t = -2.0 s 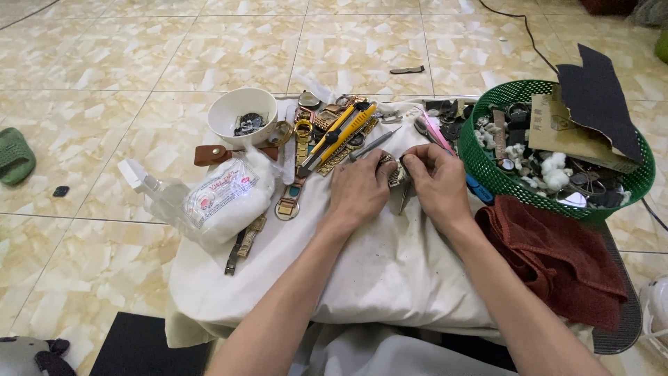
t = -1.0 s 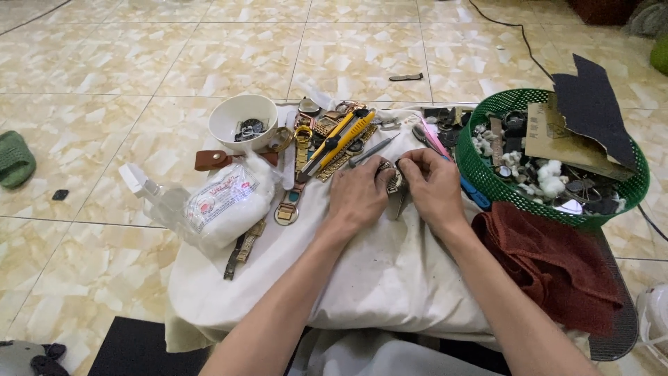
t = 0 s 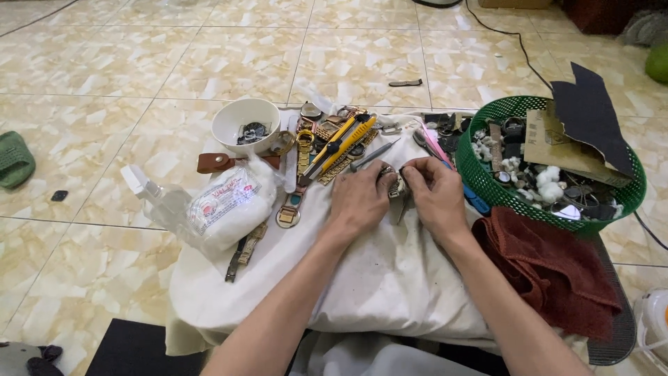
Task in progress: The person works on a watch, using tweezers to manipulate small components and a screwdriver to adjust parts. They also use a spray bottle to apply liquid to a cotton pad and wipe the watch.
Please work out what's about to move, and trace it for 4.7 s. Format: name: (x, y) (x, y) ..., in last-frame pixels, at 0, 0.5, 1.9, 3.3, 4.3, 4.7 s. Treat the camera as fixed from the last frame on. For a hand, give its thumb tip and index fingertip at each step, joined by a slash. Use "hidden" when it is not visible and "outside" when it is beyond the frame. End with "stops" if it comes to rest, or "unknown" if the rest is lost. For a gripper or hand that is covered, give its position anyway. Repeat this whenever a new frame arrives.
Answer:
small black sandpaper piece: (402, 171) (404, 172) (403, 172) (415, 169) (410, 173) (407, 173)
left hand: (394, 175)/(384, 174) (394, 175)/(386, 177) (395, 174)/(390, 173) (406, 189)/(401, 182) (399, 184)/(394, 174) (398, 182)/(394, 171)
right hand: (407, 170)/(406, 169) (408, 170)/(407, 170) (408, 171)/(405, 169) (419, 162)/(417, 161) (412, 169)/(412, 170) (410, 169)/(408, 171)

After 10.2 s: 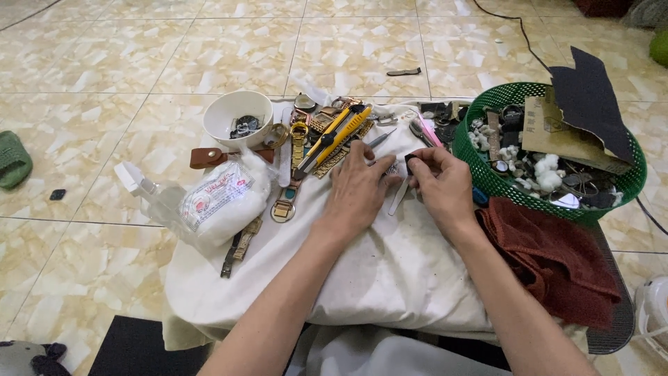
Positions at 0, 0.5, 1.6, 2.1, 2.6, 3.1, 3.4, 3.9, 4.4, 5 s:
small black sandpaper piece: (409, 160) (406, 159) (401, 160) (405, 160) (395, 158) (395, 156) (394, 156) (392, 159) stops
left hand: (398, 179)/(393, 158) (379, 161)/(379, 154) (390, 168)/(385, 161) (388, 170)/(379, 159) (386, 171)/(384, 156) (385, 170)/(382, 155) (385, 171)/(384, 155) (384, 170)/(384, 154) stops
right hand: (411, 161)/(410, 159) (407, 159)/(407, 157) (404, 158)/(403, 158) (407, 157)/(405, 156) (398, 156)/(397, 156) (399, 156)/(403, 154) (398, 154)/(401, 153) (396, 158)/(394, 158) (394, 154)/(394, 154) (395, 161)/(395, 161)

